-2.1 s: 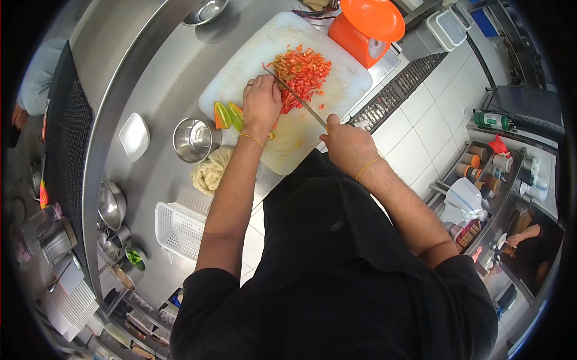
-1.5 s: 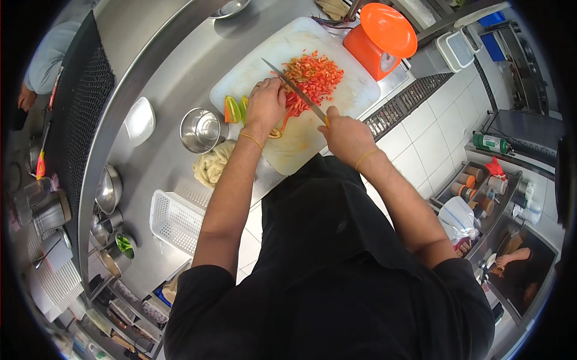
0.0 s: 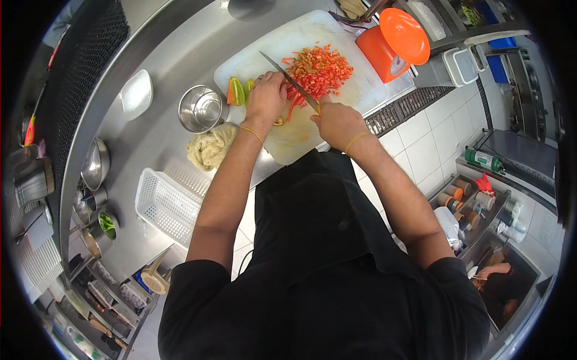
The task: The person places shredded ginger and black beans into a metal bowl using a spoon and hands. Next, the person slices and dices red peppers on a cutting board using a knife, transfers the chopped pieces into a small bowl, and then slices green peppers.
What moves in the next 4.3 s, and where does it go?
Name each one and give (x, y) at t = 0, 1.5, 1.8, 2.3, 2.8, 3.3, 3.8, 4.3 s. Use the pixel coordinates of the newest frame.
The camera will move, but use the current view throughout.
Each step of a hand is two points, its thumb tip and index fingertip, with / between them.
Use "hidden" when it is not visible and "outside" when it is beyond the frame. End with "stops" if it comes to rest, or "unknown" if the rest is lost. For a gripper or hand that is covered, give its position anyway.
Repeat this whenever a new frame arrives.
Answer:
yellow-handled knife: (303, 93) (286, 85) (293, 88) (290, 91) (286, 95) (276, 86) (278, 92) (279, 99)
red pepper strips: (294, 98) (287, 102) (282, 103) (283, 103) (282, 96) (280, 99) (278, 101) (275, 101)
left hand: (282, 86)/(281, 82) (279, 95)/(280, 89) (281, 117)/(273, 91) (290, 118)/(269, 97) (276, 106)/(273, 95) (273, 104)/(273, 99) (272, 102)/(271, 100) (270, 104)/(268, 101)
right hand: (314, 118)/(327, 110) (295, 109)/(308, 102) (306, 111)/(316, 101) (305, 112)/(313, 101) (308, 119)/(316, 108) (298, 111)/(307, 101) (297, 118)/(307, 106) (295, 125)/(305, 112)

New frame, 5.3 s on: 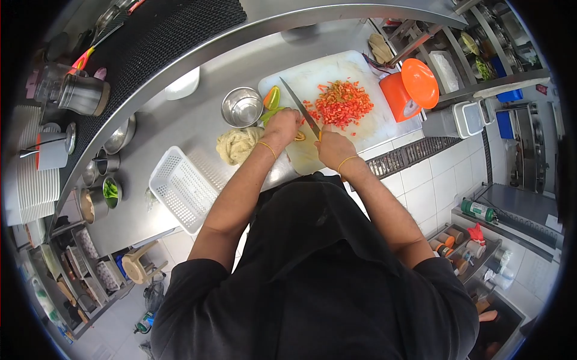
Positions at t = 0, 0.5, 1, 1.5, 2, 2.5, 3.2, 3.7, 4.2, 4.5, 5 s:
yellow-handled knife: (309, 119) (305, 113) (309, 119) (313, 110) (332, 122) (348, 116) (363, 117) (368, 130) (331, 117) (319, 107) (315, 103)
left hand: (295, 124)/(297, 123) (299, 122)/(300, 123) (300, 122)/(300, 122) (298, 125)/(304, 118) (295, 140)/(301, 129) (295, 133)/(298, 126) (277, 113)/(270, 96) (322, 88)/(323, 85) (308, 107)/(306, 102) (304, 107)/(302, 100) (305, 106)/(304, 105)
right hand: (317, 144)/(327, 136) (313, 140)/(323, 133) (319, 144)/(328, 136) (319, 135)/(330, 126) (337, 144)/(347, 139) (351, 141)/(362, 140) (364, 141)/(374, 144) (366, 153)/(374, 158) (336, 140)/(346, 139) (326, 130)/(334, 126) (319, 123)/(328, 120)

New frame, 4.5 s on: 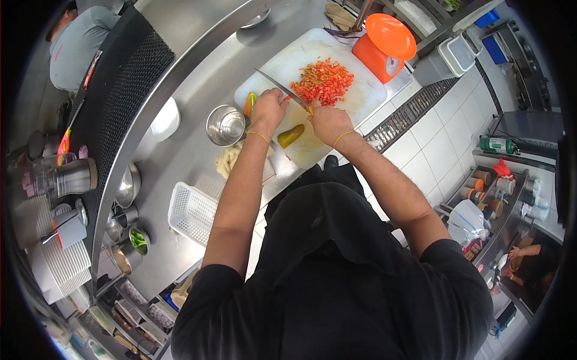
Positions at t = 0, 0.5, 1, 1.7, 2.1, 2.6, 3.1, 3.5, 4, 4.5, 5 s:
yellow-handled knife: (297, 99) (292, 96) (307, 93) (334, 116) (361, 114) (386, 122) (381, 146) (358, 137) (339, 141) (318, 113) (368, 122)
small straight-sided steel bowl: (226, 125) (226, 125) (226, 125) (226, 125) (226, 125) (229, 93) (264, 72) stops
diced red pepper: (324, 82) (324, 82) (324, 82) (336, 81) (328, 84) (328, 84) (328, 84) (332, 78) (325, 80) (275, 65) (326, 80)
left hand: (285, 103)/(280, 97) (285, 102)/(284, 101) (295, 103)/(294, 100) (343, 100)/(329, 59) (267, 78)/(252, 69) (246, 108)/(243, 106) (315, 101)/(301, 81) (337, 89)/(309, 73) (327, 91)/(324, 86) (284, 57)/(280, 55) (276, 64)/(271, 66)
right hand: (312, 118)/(319, 112) (303, 114)/(311, 108) (321, 114)/(331, 107) (356, 136)/(363, 125) (373, 136)/(382, 132) (396, 143)/(394, 152) (391, 165)/(390, 176) (366, 156)/(369, 167) (344, 153)/(349, 162) (329, 130)/(338, 133) (385, 143)/(389, 149)

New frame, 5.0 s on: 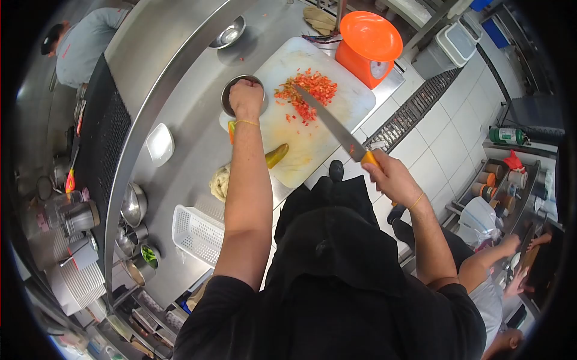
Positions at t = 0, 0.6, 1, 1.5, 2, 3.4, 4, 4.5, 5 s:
yellow-handled knife: (347, 139) (341, 132) (331, 140) (291, 128) (353, 119) (362, 112) (333, 141) (324, 153) (315, 155)
diced red pepper: (308, 93) (313, 87) (313, 87) (254, 83) (310, 90) (309, 106) (317, 109) (246, 93) (298, 113)
left hand: (254, 84)/(250, 86) (329, 92)/(314, 75) (320, 94)/(317, 87) (263, 77)/(255, 73) (252, 84)/(251, 87) (301, 102)/(283, 94) (325, 103)/(315, 89) (309, 109)/(302, 97) (302, 110)/(302, 104)
right hand: (366, 163)/(372, 167) (347, 152)/(355, 160) (334, 153)/(340, 162) (299, 145)/(312, 147) (370, 145)/(378, 142) (379, 136)/(384, 130) (338, 159)/(348, 162) (327, 169)/(338, 171) (315, 169)/(323, 174)

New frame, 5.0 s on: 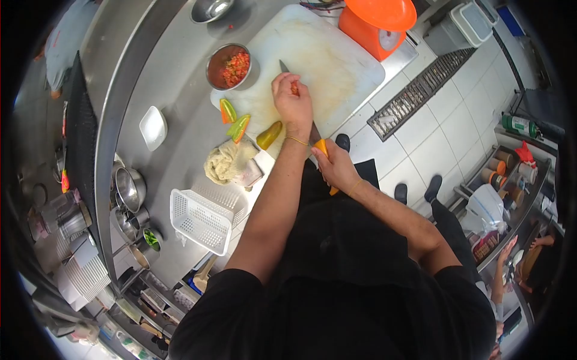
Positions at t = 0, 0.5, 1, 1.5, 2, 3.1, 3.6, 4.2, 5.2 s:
yellow-handled knife: (315, 135) (264, 99) (360, 91) (336, 65) (350, 98) (355, 111) (376, 117) (352, 132) (265, 112)
diced red pepper: (295, 87) (220, 51) (227, 60) (234, 69) stops
left hand: (299, 85)/(299, 78) (221, 43)/(219, 42) (231, 52)/(230, 52) (296, 92)/(274, 81) (358, 107)/(317, 69) (368, 120)/(336, 78) (295, 88)/(272, 76) (279, 90)/(269, 72) (216, 50)/(209, 37)
right hand: (314, 150)/(323, 156) (274, 123)/(288, 126) (365, 118)/(374, 117) (357, 90)/(365, 82) (369, 129)/(373, 132) (385, 146)/(385, 124) (401, 153)/(401, 132) (371, 158)/(373, 152) (282, 147)/(290, 145)

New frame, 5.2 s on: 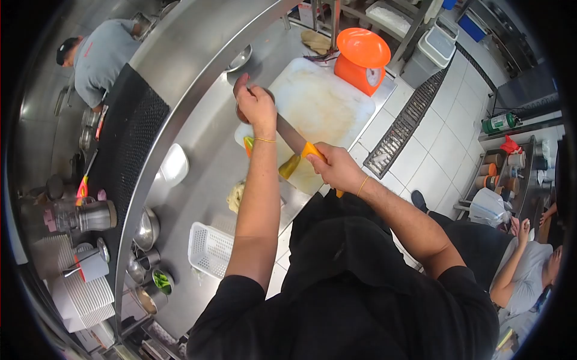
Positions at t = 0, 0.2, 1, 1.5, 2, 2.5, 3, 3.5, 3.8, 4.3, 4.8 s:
yellow-handled knife: (292, 137) (316, 149) (303, 90) (330, 105) stops
wide steel mixing bowl: (239, 58) (239, 58) (230, 111) (225, 165) (285, 229) (288, 200) (364, 104) (413, 108) (411, 114) (392, 128) (393, 124)
crumpled beige cloth: (237, 198) (237, 198) (237, 198) (237, 198) (237, 198) (237, 198) (249, 194) (210, 161) (223, 101) (253, 66) (211, 123)
left hand: (253, 87)/(247, 77) (255, 82)/(250, 72) (203, 74)/(205, 78) (217, 204)/(227, 210) (281, 258)/(287, 257) (281, 230)/(286, 230) (257, 187)/(234, 195) (215, 152)/(198, 152) (235, 89)/(218, 86) (261, 62)/(250, 50) (219, 120)/(206, 111)
right hand: (311, 158)/(316, 159) (343, 169)/(342, 178) (309, 87)/(307, 84) (243, 75)/(241, 77) (255, 82)/(253, 80) (275, 117)/(275, 115) (375, 81)/(365, 80) (416, 75)/(412, 75) (416, 86)/(416, 88) (404, 103)/(403, 105) (405, 101)/(403, 102)

